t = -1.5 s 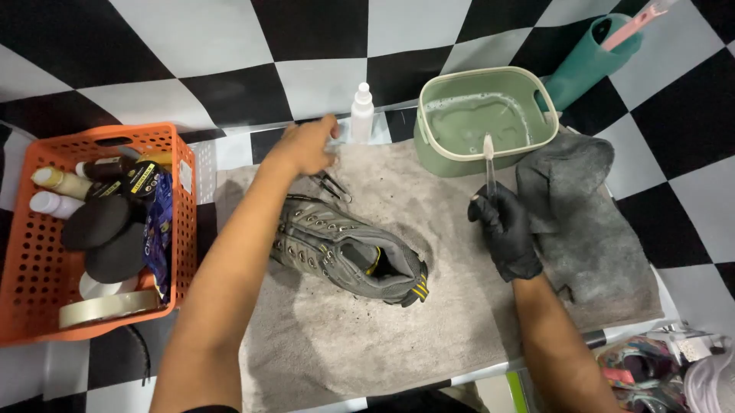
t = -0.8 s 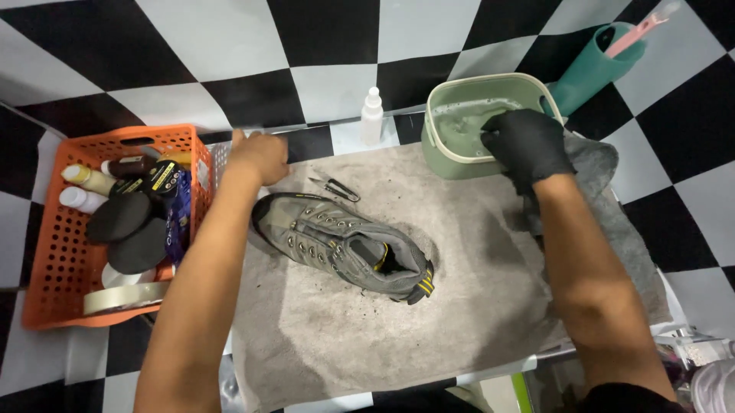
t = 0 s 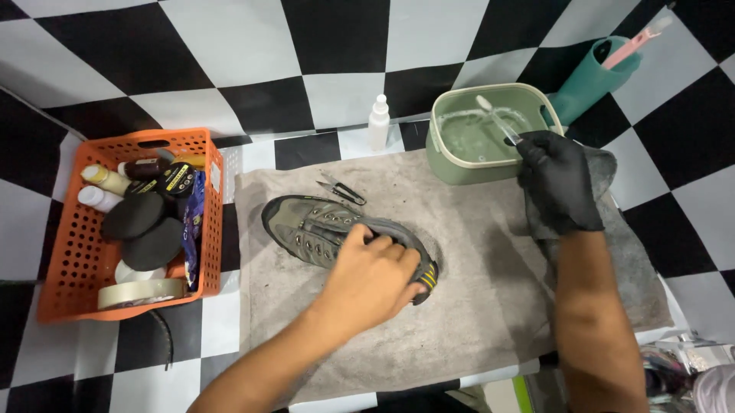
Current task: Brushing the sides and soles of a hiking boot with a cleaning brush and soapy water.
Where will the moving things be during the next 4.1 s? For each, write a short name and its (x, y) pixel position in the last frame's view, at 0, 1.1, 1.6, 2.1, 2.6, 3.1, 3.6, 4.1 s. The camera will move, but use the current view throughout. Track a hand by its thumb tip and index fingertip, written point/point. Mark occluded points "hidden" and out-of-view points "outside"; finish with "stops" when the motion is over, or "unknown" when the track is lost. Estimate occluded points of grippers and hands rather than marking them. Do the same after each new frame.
grey and yellow hiking boot: (342, 243) (325, 189) (325, 187) (320, 170) (324, 154) (331, 159) (335, 161) (331, 153)
clear toothbrush: (509, 131) (517, 121) (559, 103) (565, 66) (492, 89) (449, 120) (444, 142) (443, 137)
left hand: (424, 288)/(402, 268) (317, 158)/(251, 154) (314, 153)/(246, 150) (306, 131)/(254, 91) (310, 114)/(293, 88) (325, 123)/(302, 102) (326, 123)/(306, 105) (316, 113)/(297, 99)
right hand: (520, 139)/(513, 143) (534, 129)/(523, 119) (558, 99)/(570, 94) (600, 36)/(604, 45) (530, 51)/(527, 51) (477, 88)/(483, 83) (457, 118)/(465, 102) (451, 116)/(465, 117)

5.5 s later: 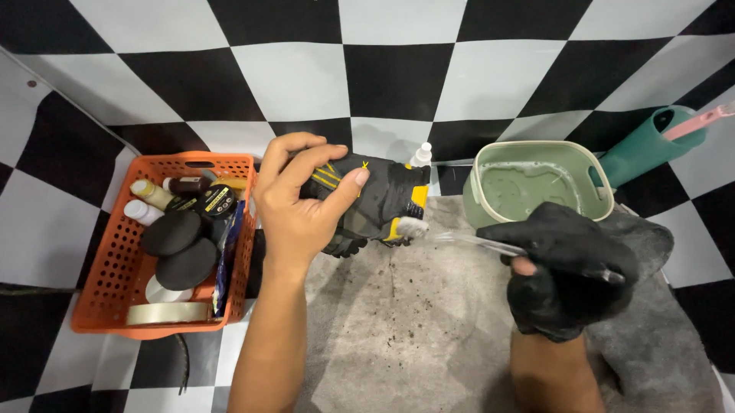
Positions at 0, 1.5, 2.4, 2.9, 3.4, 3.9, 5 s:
grey and yellow hiking boot: (367, 203) (357, 198) (354, 198) (349, 196) stops
clear toothbrush: (511, 250) (472, 252) (463, 250) (458, 247) (429, 248) (398, 247) (457, 254)
left hand: (359, 166)/(344, 152) (349, 159)/(327, 145) (347, 156)/(324, 143) (343, 154)/(321, 140) (333, 148)/(310, 137) stops
right hand: (464, 261)/(458, 253) (452, 271)/(459, 250) (441, 260)/(446, 243) (402, 249)/(396, 239) (415, 251)/(416, 239) (395, 254)/(393, 241) (442, 257)/(456, 246)

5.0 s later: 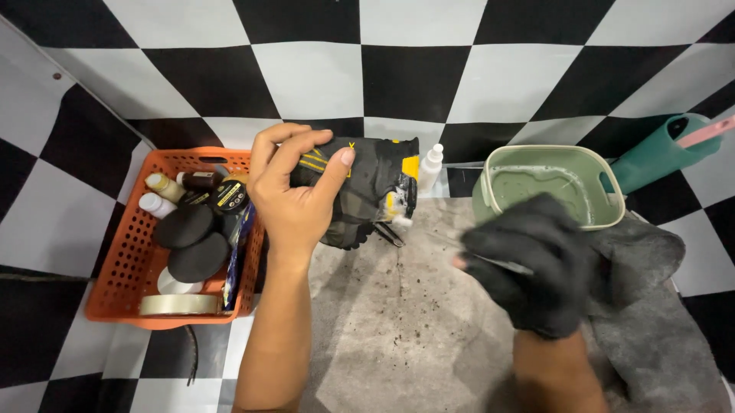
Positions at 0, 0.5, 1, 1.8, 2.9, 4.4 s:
grey and yellow hiking boot: (358, 190) (362, 192) (368, 196) (371, 199) (365, 196) (362, 193)
clear toothbrush: (469, 251) (454, 245) (445, 241) (464, 239) (480, 255) (450, 254)
left hand: (346, 148)/(329, 137) (353, 149)/(331, 137) (363, 156)/(341, 142) (368, 158)/(348, 144) (358, 155)/(339, 140) (355, 152)/(336, 138)
right hand: (453, 254)/(468, 243) (440, 248)/(443, 230) (432, 240)/(441, 226) (454, 243)/(464, 232) (441, 258)/(444, 248) (445, 263)/(449, 243)

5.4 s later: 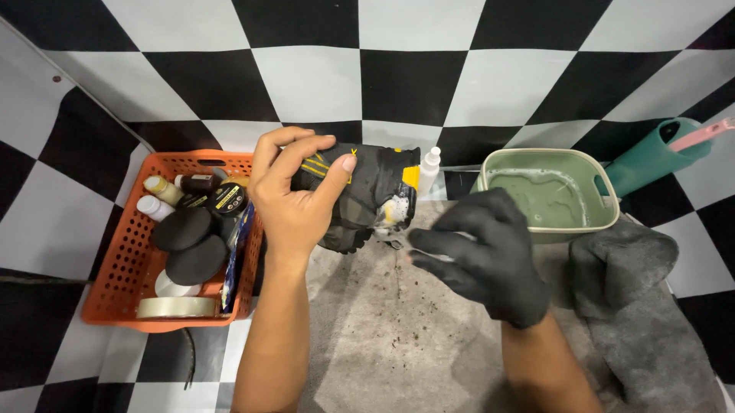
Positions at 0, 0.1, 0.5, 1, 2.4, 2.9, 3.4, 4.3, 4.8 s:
grey and yellow hiking boot: (359, 195) (359, 195) (361, 197) (368, 202) (375, 205) (375, 204) (375, 202) (373, 202) (368, 200)
clear toothbrush: (413, 249) (411, 245) (426, 243) (454, 243) (474, 246) (489, 250) (515, 243) (502, 250) (481, 259)
left hand: (350, 152)/(331, 140) (348, 151)/(331, 138) (350, 156)/(336, 144) (364, 164)/(345, 148) (373, 168)/(357, 151) (371, 166)/(352, 151) (368, 166)/(354, 152) (368, 164)/(349, 149) (363, 161)/(344, 146)
right hand: (408, 252)/(411, 237) (409, 249)/(409, 237) (419, 250)/(429, 234) (448, 246)/(455, 231) (458, 253)/(472, 232) (486, 254)/(501, 238) (525, 241)/(528, 235) (471, 267)/(469, 250) (426, 267)/(421, 252)

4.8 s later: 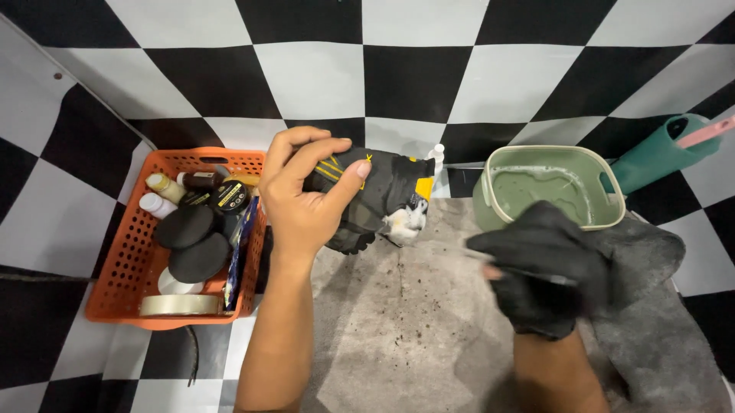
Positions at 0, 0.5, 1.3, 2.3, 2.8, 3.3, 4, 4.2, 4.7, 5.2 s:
grey and yellow hiking boot: (370, 197) (370, 198) (372, 199) (373, 201) (380, 207) (384, 208) (378, 205) stops
clear toothbrush: (485, 257) (438, 263) (481, 269) (571, 168) (545, 163) (593, 153) (517, 204) (490, 205) stops
left hand: (365, 159)/(346, 143) (367, 158)/(348, 141) (366, 161)/(351, 147) (364, 163)/(352, 150) (378, 170)/(364, 153) (377, 173)/(365, 158) (370, 168)/(358, 155) (370, 164)/(353, 149) stops
right hand: (429, 265)/(424, 250) (432, 270)/(425, 253) (471, 269)/(482, 264) (607, 156)/(625, 164) (547, 151)/(545, 152) (612, 153)/(608, 141) (535, 200)/(560, 191) (500, 196)/(528, 189) (498, 197)/(525, 196) (488, 205)/(517, 205)

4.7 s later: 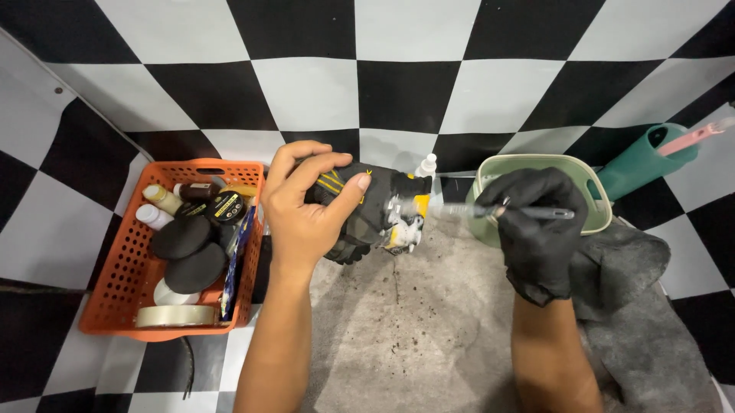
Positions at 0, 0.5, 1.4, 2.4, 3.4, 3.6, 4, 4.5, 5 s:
clear toothbrush: (482, 211) (479, 215) (480, 223) (491, 206) (478, 212) (483, 199) (486, 190) (492, 186) (495, 189)
right hand: (489, 204)/(514, 203) (479, 212)/(507, 211) (490, 199)/(515, 202) (499, 198)/(528, 197) (482, 191)/(512, 195) (488, 190)/(517, 192) (491, 186)/(516, 189) (495, 178)/(522, 181) (497, 184)/(525, 187)

